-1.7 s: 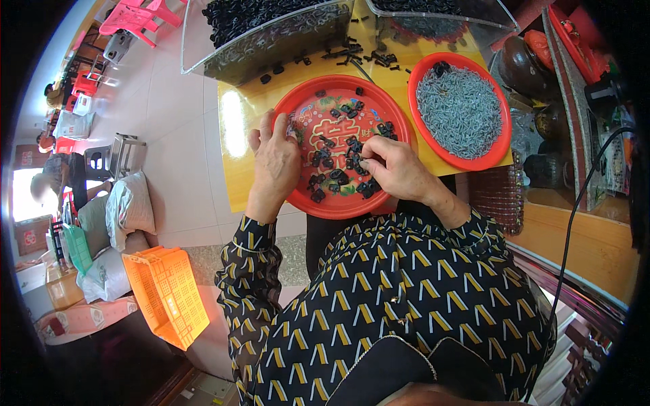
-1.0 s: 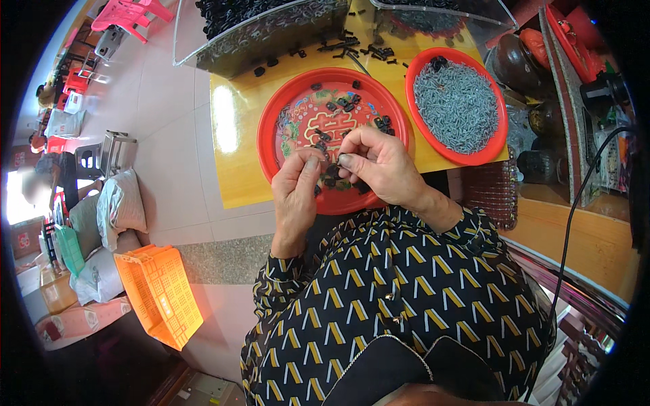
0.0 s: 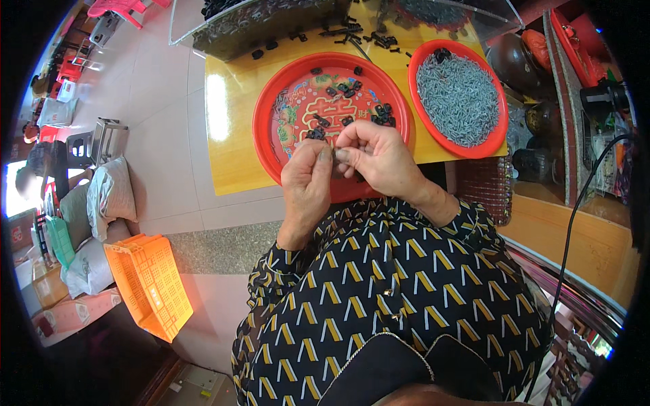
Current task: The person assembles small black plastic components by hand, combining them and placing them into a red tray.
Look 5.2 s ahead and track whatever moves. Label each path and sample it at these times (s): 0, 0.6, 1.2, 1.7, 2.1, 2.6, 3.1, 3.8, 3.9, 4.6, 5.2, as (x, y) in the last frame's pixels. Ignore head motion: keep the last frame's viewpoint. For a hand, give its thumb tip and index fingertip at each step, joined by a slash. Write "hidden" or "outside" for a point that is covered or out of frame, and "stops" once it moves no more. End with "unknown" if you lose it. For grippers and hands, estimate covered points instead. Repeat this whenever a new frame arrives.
small black plastic insert: (335, 154) (370, 135) (369, 135) (368, 135) (368, 135) (350, 144) (346, 144) (351, 151) stops
left hand: (326, 151)/(332, 154) (322, 162)/(332, 149) (332, 162)/(340, 153) (325, 155)/(330, 145) (329, 157)/(334, 145) (339, 161)/(335, 144) (335, 162)/(336, 145) (334, 162)/(331, 139) (334, 162)/(331, 139) (341, 167)/(334, 144) (342, 166)/(341, 147)
right hand: (338, 152)/(338, 148) (372, 140)/(368, 130) (372, 140)/(367, 131) unknown

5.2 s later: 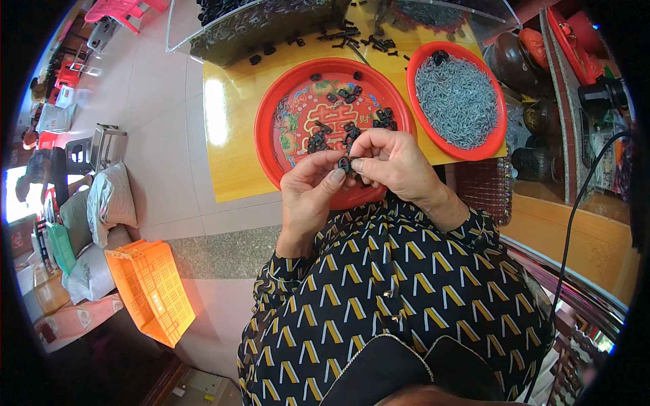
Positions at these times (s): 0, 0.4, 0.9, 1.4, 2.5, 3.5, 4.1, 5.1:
right hand: (356, 164)/(353, 157) (353, 163)/(351, 156) (352, 165)/(352, 166) (363, 150)/(359, 142) (354, 163)/(352, 156) (353, 165)/(351, 159) (354, 167)/(352, 163) (356, 161)/(351, 160)

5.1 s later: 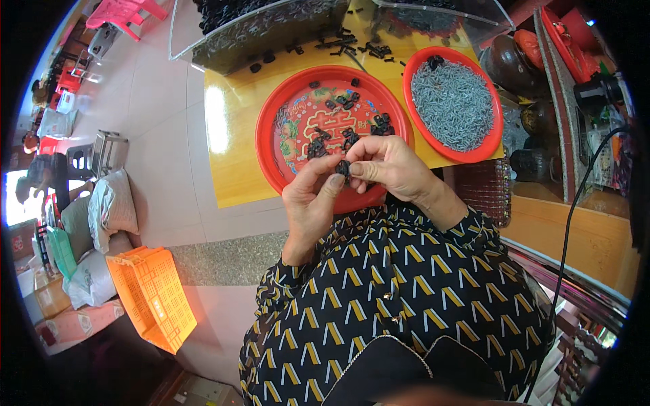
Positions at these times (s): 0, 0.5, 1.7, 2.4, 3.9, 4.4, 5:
small black plastic insert: hidden hidden hidden (363, 149) (346, 164) stops
left hand: (339, 179)/(336, 158) (284, 181)/(274, 169) (277, 166)/(273, 155) (276, 143)/(275, 138) (337, 168)/(336, 159) (325, 167)/(324, 157) (332, 171)/(326, 159)
right hand: (352, 167)/(347, 166) (407, 54)/(396, 54) (357, 163)/(360, 157) (368, 150)/(375, 147) (349, 167)/(345, 162) (346, 167)/(339, 157) (346, 171)/(351, 162)

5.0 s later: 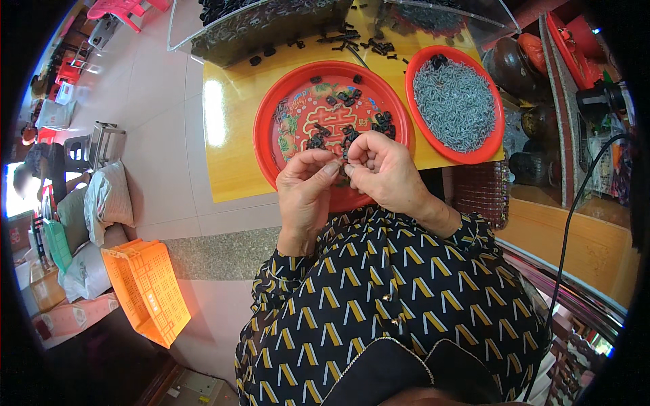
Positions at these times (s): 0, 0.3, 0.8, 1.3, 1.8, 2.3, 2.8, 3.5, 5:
small black plastic insert: (345, 163) (346, 163) (346, 160) (352, 153) (350, 153) (392, 131) (386, 137) (356, 152) (354, 155)
left hand: (332, 166)/(327, 154) (337, 169)/(332, 156) (339, 167)/(335, 157) (343, 164)/(343, 151) (342, 158)/(344, 153) (339, 175)/(339, 165) (361, 179)/(368, 171) (334, 165)/(335, 145) (347, 170)/(345, 149)
right hand: (347, 167)/(352, 159) (348, 168)/(353, 162) (349, 164)/(352, 158) (356, 156)/(358, 150) (353, 155)/(353, 155) (399, 129)/(395, 129) (392, 136)/(389, 137) (364, 152)/(362, 151) (356, 158)/(357, 154)

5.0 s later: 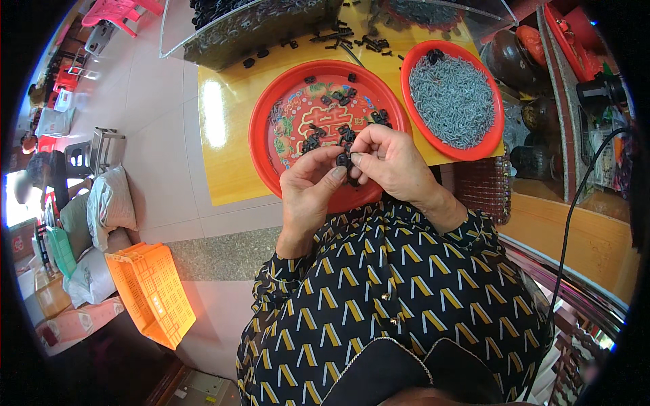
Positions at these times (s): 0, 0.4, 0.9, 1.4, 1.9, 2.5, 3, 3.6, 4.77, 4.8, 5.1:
left hand: (343, 170)/(340, 149) (343, 170)/(340, 149) (341, 171)/(338, 150) (346, 174)/(346, 154) (347, 175)/(347, 155) (351, 174)/(351, 155) (340, 175)/(333, 153) (341, 182)/(334, 160) (204, 1)/outside outside outside
right hand: (352, 158)/(353, 154) (351, 160)/(349, 154) (353, 162)/(350, 159) (354, 164)/(354, 164) (355, 167)/(354, 161) (355, 168)/(352, 162) (354, 157)/(348, 160) (349, 160)/(344, 166) outside outside outside

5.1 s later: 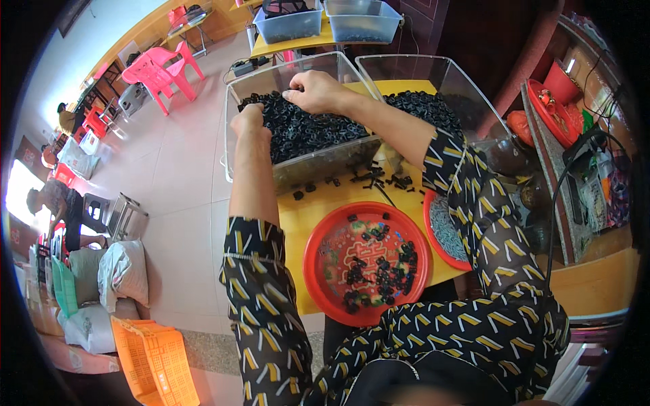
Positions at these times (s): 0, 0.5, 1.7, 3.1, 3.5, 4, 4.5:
handful of black plastic parts: hidden (285, 117) (337, 155) (388, 264) (384, 269) (380, 275) (381, 277)
left hand: (261, 100)/(259, 103) (271, 109)/(273, 109) (314, 121)/(327, 110) (384, 294)/(387, 279) (374, 299)/(375, 282) (362, 303)/(358, 289) (361, 303)/(359, 290)
right hand: (289, 94)/(299, 90) (283, 110)/(298, 105) (328, 121)/(325, 116) (407, 249)/(399, 247) (386, 232)/(379, 232) (374, 237)/(369, 231) (370, 238)/(370, 234)

